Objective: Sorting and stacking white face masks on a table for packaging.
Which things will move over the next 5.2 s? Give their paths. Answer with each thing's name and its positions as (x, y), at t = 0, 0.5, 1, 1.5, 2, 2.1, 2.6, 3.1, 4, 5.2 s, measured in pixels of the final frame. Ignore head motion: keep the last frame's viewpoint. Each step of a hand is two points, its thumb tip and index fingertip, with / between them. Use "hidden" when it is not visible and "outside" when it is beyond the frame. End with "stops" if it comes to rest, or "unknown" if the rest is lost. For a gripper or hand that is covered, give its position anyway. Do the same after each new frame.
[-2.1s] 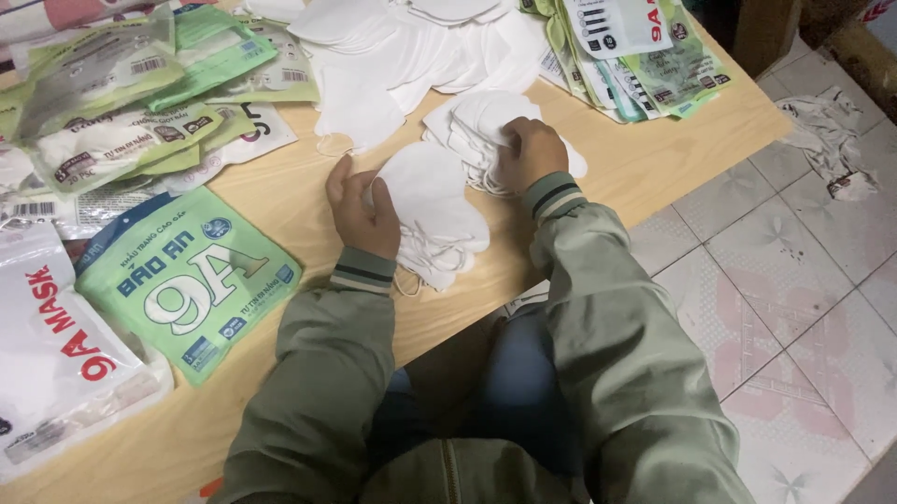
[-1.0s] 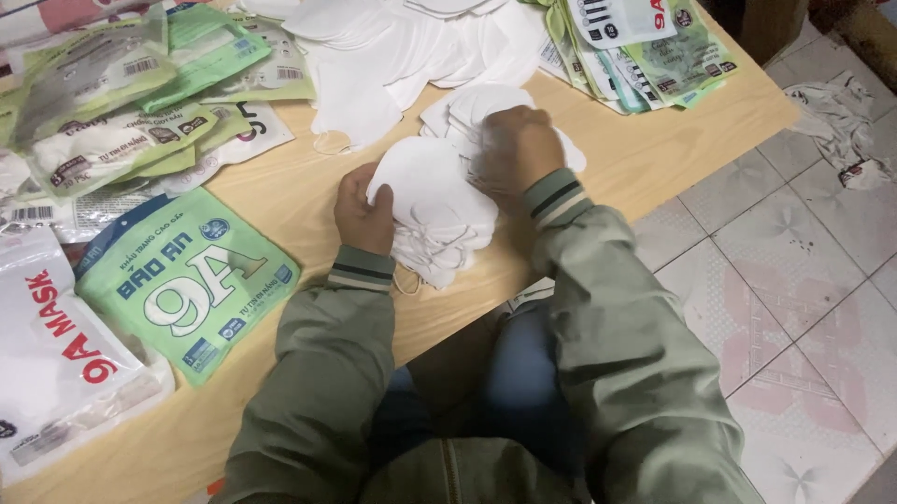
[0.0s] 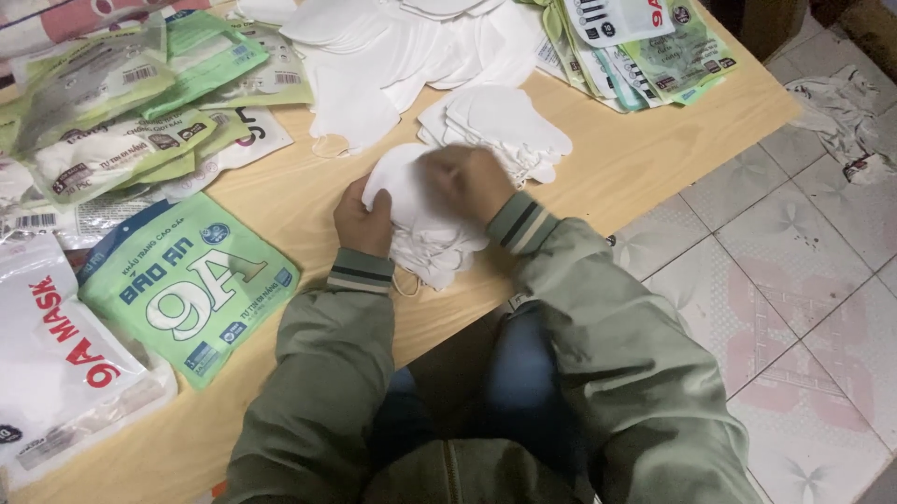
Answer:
white face mask: hidden (494, 116) (449, 144) (431, 188) hidden hidden hidden hidden hidden hidden
white face mask: hidden hidden hidden hidden (490, 110) (451, 138) (420, 182) hidden hidden hidden
white face mask: hidden hidden hidden hidden hidden hidden hidden (491, 112) (451, 145) hidden
left hand: (382, 191)/(376, 174) (389, 199)/(388, 178) (384, 178)/(386, 178) (385, 190)/(382, 178) (389, 187)/(389, 178) (390, 179)/(391, 176) (383, 187)/(384, 182) (382, 184)/(372, 171) (375, 186)/(339, 154) (365, 182)/(365, 165)
right hand: (427, 173)/(418, 166) (518, 136)/(512, 127) (468, 151)/(465, 139) (484, 138)/(479, 124) (502, 125)/(499, 117) (480, 139)/(478, 130) (459, 149)/(451, 138) (505, 139)/(501, 129) (466, 124)/(462, 124) (493, 105)/(504, 84)

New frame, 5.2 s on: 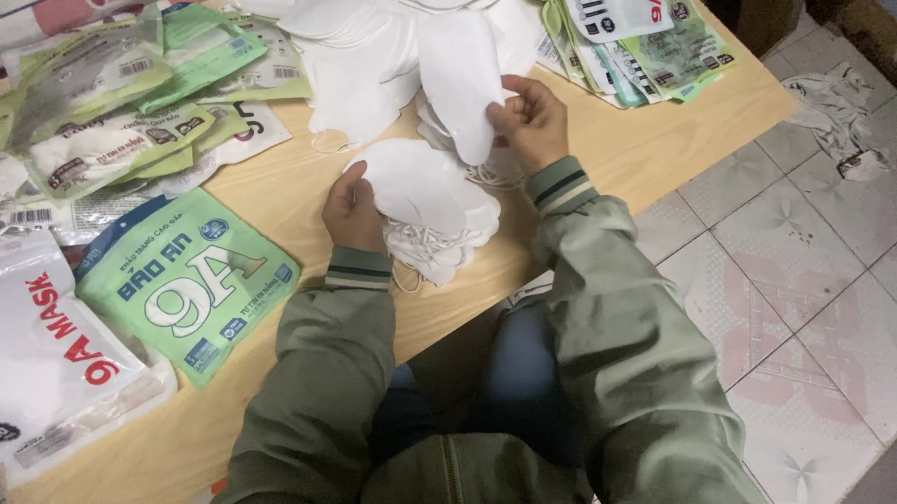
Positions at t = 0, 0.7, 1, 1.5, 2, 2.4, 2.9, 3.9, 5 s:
stack of white face masks: (428, 206) (335, 156) (348, 160) (391, 194) (394, 196) (384, 203) (380, 207) (407, 216) (388, 208)
bunch of white face masks: hidden (478, 182) (476, 149) (517, 133) (513, 140) (522, 143) (497, 156) stops
white face mask: hidden hidden hidden hidden hidden hidden (445, 123) (400, 177) (391, 200)
left hand: (360, 182)/(361, 165) (304, 169)/(288, 151) (320, 172)/(279, 149) (359, 190)/(346, 168) (365, 192)/(355, 168) (362, 194)/(353, 170) (359, 196)/(353, 177) (339, 160)/(365, 157) (355, 192)/(355, 173)
right hand: (490, 104)/(501, 83) (398, 255)/(396, 209) (416, 195)/(400, 178) (453, 179)/(446, 144) (505, 128)/(514, 87) (494, 139)/(503, 95) (472, 125)/(463, 109) (439, 139)/(441, 145) (496, 126)/(511, 104)

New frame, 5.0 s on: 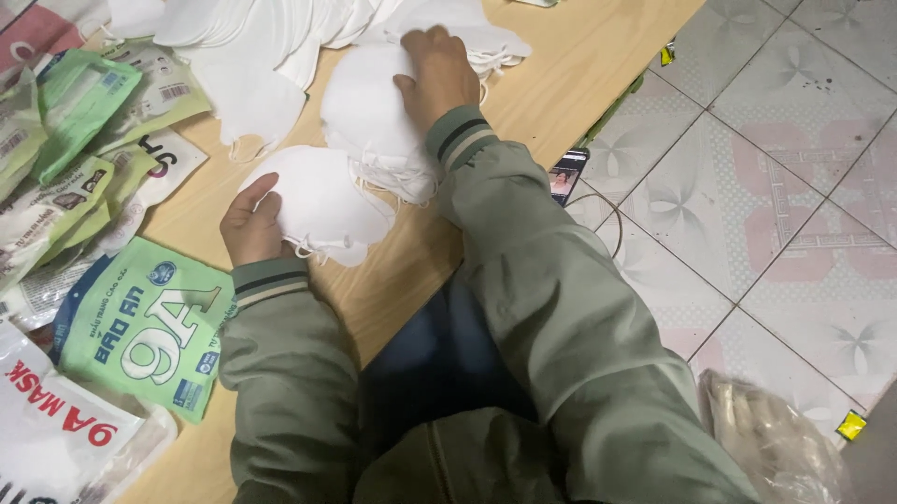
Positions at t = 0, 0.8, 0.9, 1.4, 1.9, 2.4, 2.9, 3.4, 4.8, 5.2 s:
stack of white face masks: (320, 203) (325, 214) (319, 199) (314, 205) (316, 214) (309, 203) (306, 205) (300, 202) (254, 188) (317, 195)
bunch of white face masks: (378, 123) (378, 123) (378, 123) (378, 123) (378, 123) (379, 137) (367, 65) (391, 80) (365, 74) (365, 74)
white face mask: (371, 98) (315, 157) (316, 182) (313, 194) hidden hidden hidden hidden hidden hidden
white face mask: hidden hidden hidden (371, 118) (308, 164) (307, 187) hidden hidden hidden hidden
white face mask: hidden hidden hidden hidden hidden hidden hidden hidden (340, 124) (315, 183)
left hand: (277, 198)/(272, 177) (210, 171)/(267, 177) (267, 178)/(269, 180) (263, 198)/(254, 185) (214, 169)/(257, 174) (251, 195)/(254, 193) (248, 200)/(251, 194) (239, 199)/(240, 198) (202, 204)/(210, 197) (270, 183)/(254, 173)
right hand: (401, 77)/(407, 47) (350, 107)/(348, 114) (333, 133)/(334, 137) (398, 72)/(397, 70) (333, 112)/(337, 121) (384, 139)/(423, 70) (379, 62)/outside (439, 53)/(429, 8) (353, 146)/(353, 122) (374, 38)/(378, 13)

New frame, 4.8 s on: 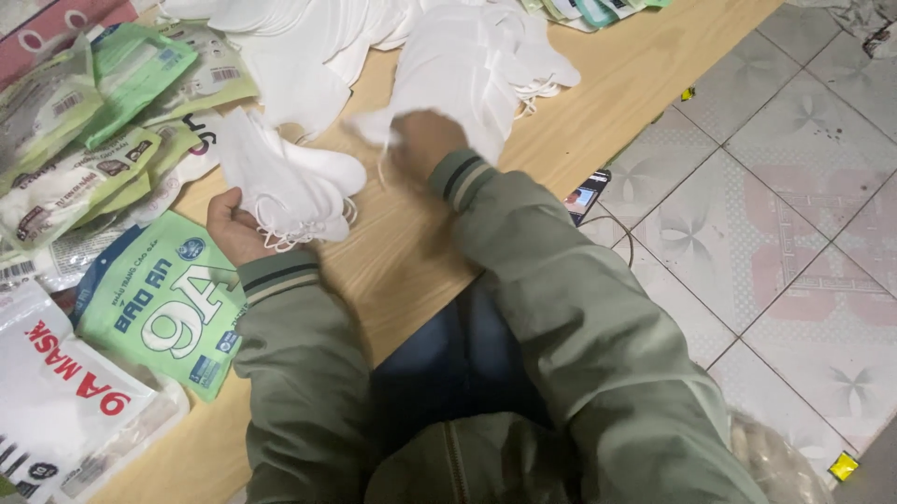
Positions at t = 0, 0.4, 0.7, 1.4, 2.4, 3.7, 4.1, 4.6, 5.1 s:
stack of white face masks: (290, 182) (349, 195) (359, 199) (360, 193) (364, 190) (356, 196) (329, 224) (343, 214) (345, 222)
white face mask: (378, 129) (348, 183) hidden hidden hidden hidden hidden hidden hidden
white face mask: hidden (430, 46) (346, 160) hidden hidden hidden hidden hidden hidden
white face mask: hidden hidden hidden (363, 127) (364, 176) hidden hidden hidden hidden
white face mask: hidden hidden hidden hidden (425, 131) (406, 96) (294, 192) (346, 204) hidden
left hand: (240, 192)/(247, 186) (306, 179)/(291, 167) (282, 157)/(311, 157) (297, 167)/(300, 167) (322, 179)/(324, 157) (309, 181)/(310, 165) (250, 192)/(278, 153) (310, 193)/(281, 173) (309, 200)/(300, 187)
right hand: (389, 151)/(390, 128) (431, 52)/(439, 30) (368, 150)/(360, 132) (370, 121)/(367, 123) (477, 101)/(472, 90) (427, 74)/(421, 66) (308, 152)/(308, 144) (436, 147)/(426, 101) (445, 140)/(431, 106)

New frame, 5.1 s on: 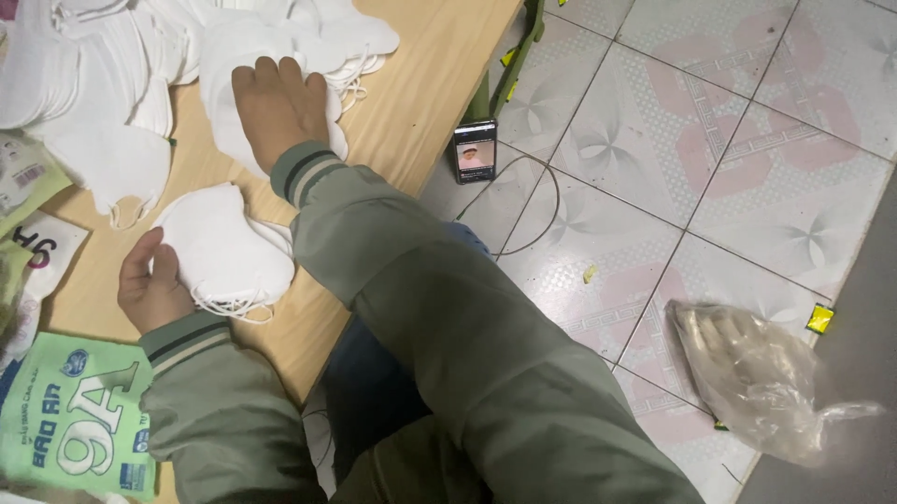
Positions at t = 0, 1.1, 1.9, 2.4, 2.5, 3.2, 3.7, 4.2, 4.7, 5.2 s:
stack of white face masks: (224, 252) (235, 240) (240, 240) (243, 245) (245, 239) (243, 237) (247, 226) (245, 232) (241, 230) (250, 227)
white face mask: hidden (244, 92) (218, 104) (231, 225) (238, 222) hidden hidden hidden hidden hidden
white face mask: hidden hidden hidden hidden hidden (214, 121) (240, 208) (240, 217) hidden hidden
white face mask: hidden hidden hidden hidden hidden hidden hidden (239, 78) (226, 207) (244, 210)
left hand: (170, 245)/(157, 235) (175, 236)/(154, 223) (176, 235)/(169, 224) (169, 229)/(169, 223) (175, 233)/(169, 227) (172, 226)/(174, 219) (179, 229)/(180, 232) (185, 229)/(163, 210) (157, 214)/(176, 217) (183, 224)/(186, 229)
right hand: (290, 131)/(255, 101) (303, 98)/(267, 79) (222, 52)/(221, 55) (186, 173)/(187, 164) (195, 139)/(207, 152) (216, 54)/(223, 30) (224, 71)/(218, 63) (260, 23)/(255, 22) (200, 163)/(191, 154) (276, 79)/outside

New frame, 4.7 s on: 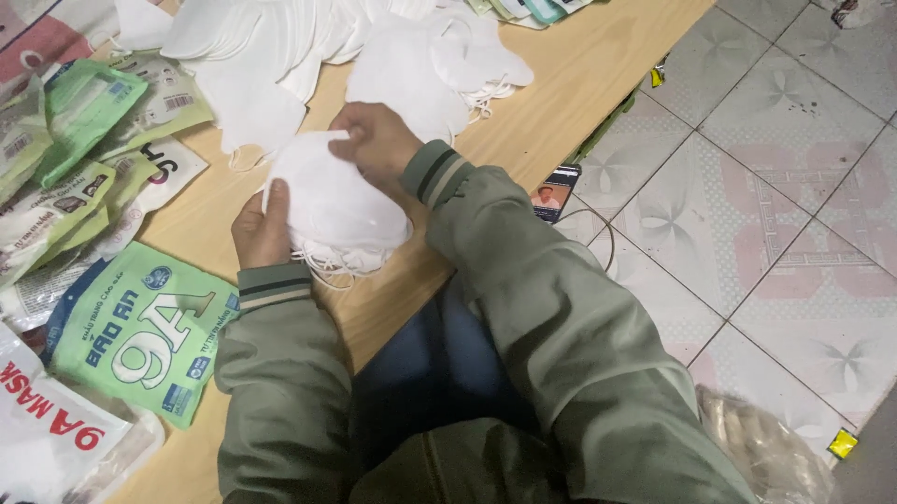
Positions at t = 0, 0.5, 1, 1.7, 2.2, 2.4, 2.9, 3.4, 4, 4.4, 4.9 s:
white face mask: hidden (390, 79) (352, 69) (339, 193) hidden hidden hidden hidden hidden hidden hidden
white face mask: hidden hidden hidden (393, 74) (365, 74) (338, 150) (346, 185) hidden hidden hidden hidden
white face mask: hidden hidden hidden hidden hidden hidden (395, 100) (348, 127) (346, 185) (346, 185) hidden
white face mask: hidden hidden hidden hidden hidden hidden hidden hidden (401, 64) (404, 64) (338, 102)
left hand: (279, 179)/(288, 185) (288, 193)/(287, 198) (288, 192)/(289, 181) (293, 190)/(296, 190) (299, 191)/(292, 192) (243, 173)/(284, 182) (293, 186)/(294, 193) (277, 174)/(294, 175) (292, 184)/(297, 185) (294, 184)/(296, 181) (282, 180)/(290, 174)
right hand: (332, 146)/(327, 136) (406, 92)/(428, 10) (394, 40)/(391, 31) (410, 78)/(432, 17) (402, 35)/(402, 35) (354, 94)/(355, 96) (421, 84)/(435, 43) (369, 71)/(370, 76) (441, 99)/(421, 61) (443, 100)/(431, 86) (362, 82)/(354, 90)

